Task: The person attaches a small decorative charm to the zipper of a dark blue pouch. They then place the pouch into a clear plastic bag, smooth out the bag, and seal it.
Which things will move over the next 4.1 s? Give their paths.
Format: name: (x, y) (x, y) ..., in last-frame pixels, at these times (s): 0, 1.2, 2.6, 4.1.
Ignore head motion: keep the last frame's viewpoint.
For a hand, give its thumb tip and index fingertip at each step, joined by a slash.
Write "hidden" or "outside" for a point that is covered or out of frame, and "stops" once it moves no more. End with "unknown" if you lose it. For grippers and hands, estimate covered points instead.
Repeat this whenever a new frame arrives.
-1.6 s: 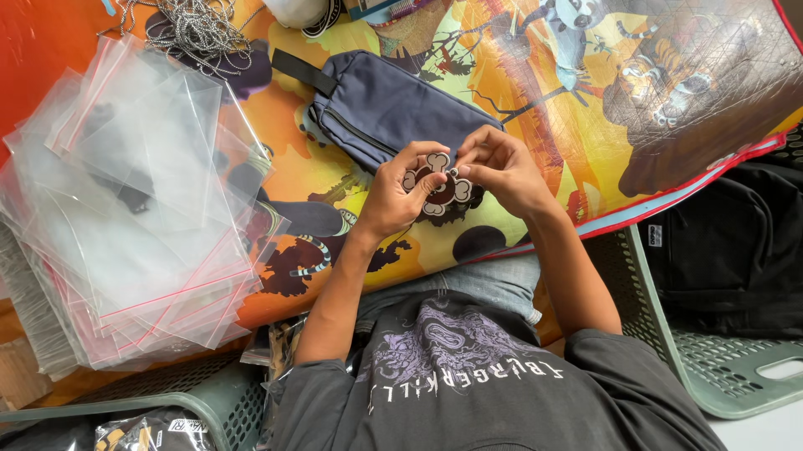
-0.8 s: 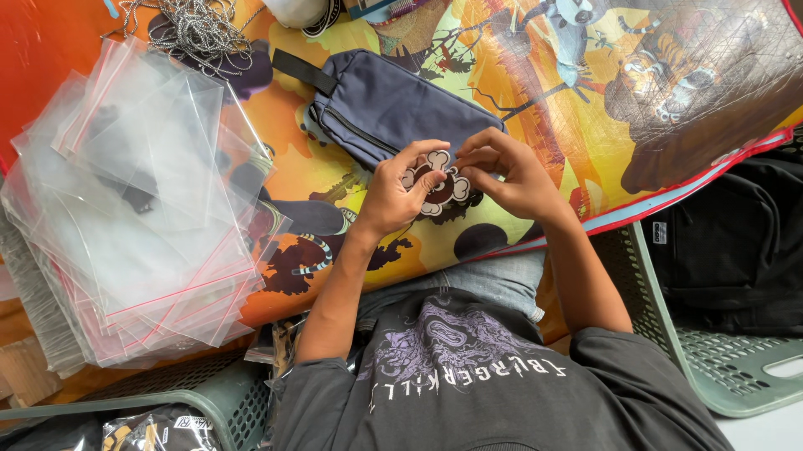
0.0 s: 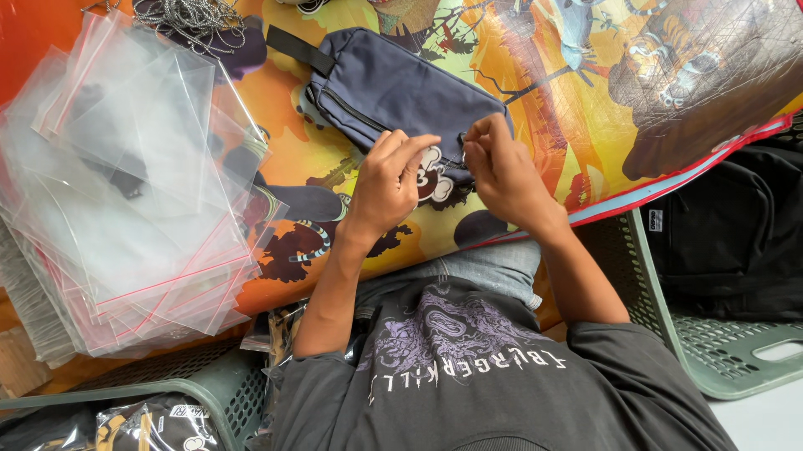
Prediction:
brown and white bear charm: (428, 180) (414, 205) (418, 200) (417, 194)
left hand: (419, 147)/(442, 139) (421, 210)/(422, 186) (427, 186)/(427, 191) (422, 176)/(425, 174)
right hand: (470, 146)/(471, 141) (430, 186)/(438, 183) (469, 182)/(438, 184) (451, 160)/(447, 161)

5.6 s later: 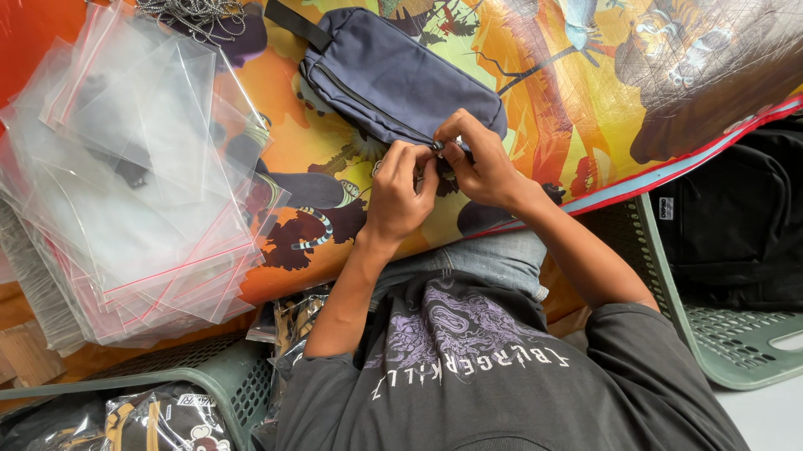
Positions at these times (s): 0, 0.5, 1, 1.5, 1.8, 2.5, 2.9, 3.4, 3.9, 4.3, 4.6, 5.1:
left hand: (431, 157)/(433, 157) (432, 161)/(431, 162) (432, 160)/(433, 165) (433, 160)/(434, 165) (431, 160)/(432, 165) (404, 153)/(420, 146) (400, 176)/(403, 158) (418, 172)/(413, 171) (422, 170)/(414, 175) (422, 165)/(417, 166) stops
right hand: (443, 140)/(441, 146) (426, 146)/(429, 148) (449, 162)/(448, 159) (449, 157)/(448, 161) (445, 160)/(444, 164) (441, 169)/(439, 176) (446, 156)/(444, 163) (442, 156)/(441, 162) (435, 158)/(432, 159) (432, 156)/(427, 156) (434, 152)/(433, 149) (427, 156)/(423, 156)

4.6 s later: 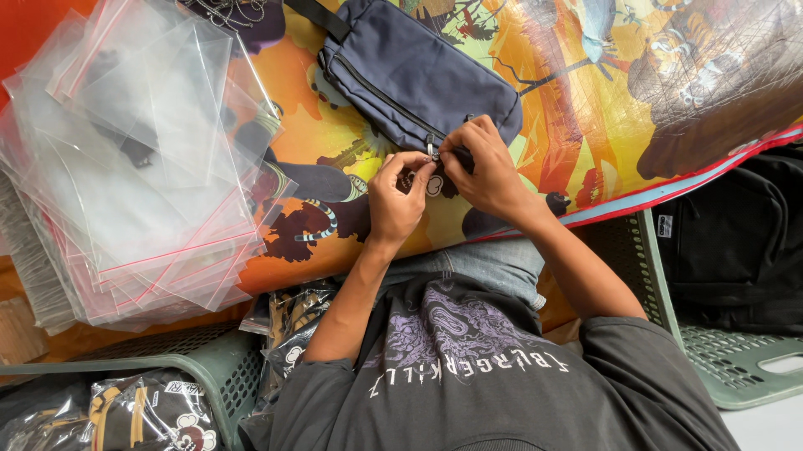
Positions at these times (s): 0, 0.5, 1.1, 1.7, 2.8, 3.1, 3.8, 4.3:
left hand: (434, 163)/(429, 163) (431, 161)/(431, 160) (429, 163)/(431, 166) (435, 170)/(428, 177) (425, 166)/(426, 168) (416, 163)/(421, 174) (423, 162)/(429, 169) (428, 166)/(431, 168)
right hand: (446, 152)/(445, 149) (439, 156)/(435, 156) (431, 163)/(429, 165) (432, 165)/(439, 165) (435, 161)/(435, 165) (435, 153)/(441, 158) (430, 161)/(435, 164) (431, 160)/(439, 167)

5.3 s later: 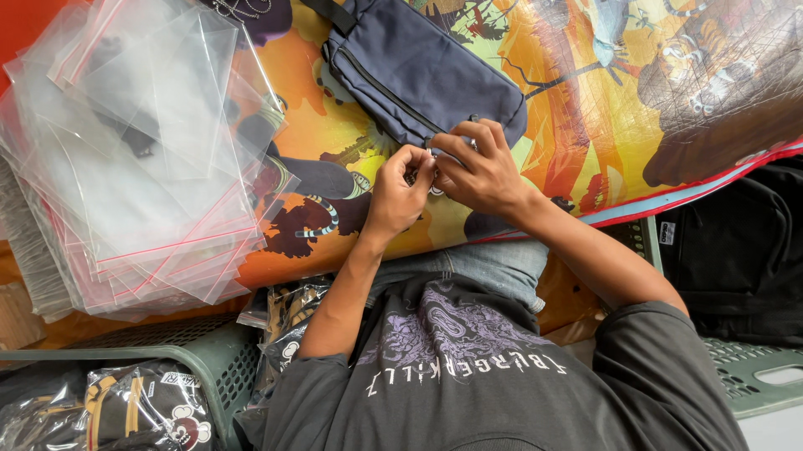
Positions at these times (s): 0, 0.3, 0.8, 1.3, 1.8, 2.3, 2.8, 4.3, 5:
brown and white bear charm: (420, 179) (420, 178) (421, 180) (423, 179) (422, 179) (422, 178) (423, 178) (405, 188) (413, 169)
left hand: (432, 161)/(435, 168) (433, 157)/(433, 163) (433, 163)/(434, 163) (425, 165)/(427, 169) (425, 162)/(429, 168) (429, 163)/(431, 171) (426, 158)/(429, 169) (416, 204)/(395, 158) (429, 184)/(402, 141)
right hand: (442, 157)/(442, 166) (444, 156)/(442, 163) (446, 165)/(445, 163) (443, 151)/(442, 154) (447, 157)/(442, 163) (437, 159)/(447, 166) (443, 159)/(444, 159) (453, 148)/(457, 124) (467, 143)/(468, 126)

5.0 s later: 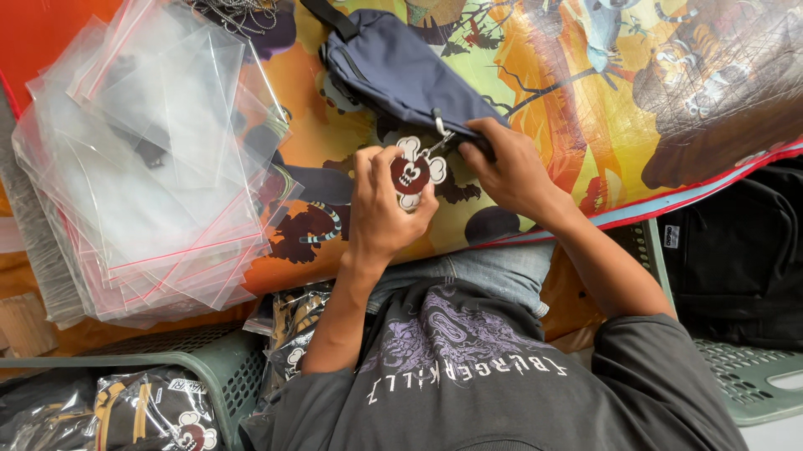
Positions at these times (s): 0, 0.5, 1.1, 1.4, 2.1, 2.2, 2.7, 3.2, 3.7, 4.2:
brown and white bear charm: (412, 173) (455, 146) (459, 136) (459, 136) (447, 113) (465, 104) (559, 27) outside stops
dark blue zipper pouch: (412, 81) (425, 86) (426, 103) (440, 105) (482, 111) (498, 111) (574, 62) (624, 39) stops
left hand: (427, 188)/(401, 146) (455, 166)/(452, 134) (506, 224)/(499, 206) (462, 227)/(463, 211) (429, 110)/(388, 101) (446, 98)/(403, 87) (562, 6)/outside (332, 134)/(325, 116) (221, 183)/(211, 183) (193, 204)/(188, 203)
right hand: (465, 148)/(466, 132) (489, 151)/(484, 142) (446, 75)/(426, 18) (452, 57)/outside (608, 107)/(639, 119) (573, 119)/(607, 71) (602, 101)/(645, 106) (508, 63)/(539, 32) (248, 202)/(224, 173) (254, 185)/(228, 125)

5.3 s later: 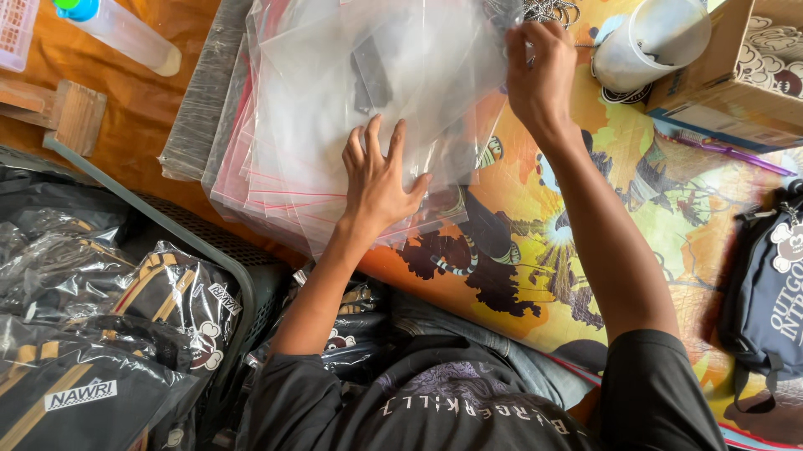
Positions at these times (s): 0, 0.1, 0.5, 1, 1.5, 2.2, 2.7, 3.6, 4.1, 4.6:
clear plastic bag: (458, 88) (469, 83) (565, 153) (616, 264) (627, 254) (649, 242) (633, 236) (634, 240) (657, 237) (651, 234)
purple toothbrush: (734, 153) (734, 153) (734, 153) (734, 153) (734, 153) (732, 152) (665, 194) (589, 324) (615, 224) (653, 190)
left hand: (425, 176)/(402, 124) (424, 176)/(402, 125) (444, 175)/(425, 125) (558, 221)/(583, 203) (565, 290)/(582, 257) (573, 281)/(594, 255) (559, 240)/(580, 212) (563, 233)/(588, 200) (579, 278)/(592, 205) (575, 268)/(583, 199)
right hand: (514, 31)/(511, 48) (554, 19)/(545, 30) (646, 118)/(647, 128) (649, 239)/(740, 224) (682, 286)/(682, 288) (764, 192)/(765, 153) (688, 203)/(677, 191) (595, 330)/(590, 332) (632, 232)/(629, 237) (654, 192)/(640, 188)

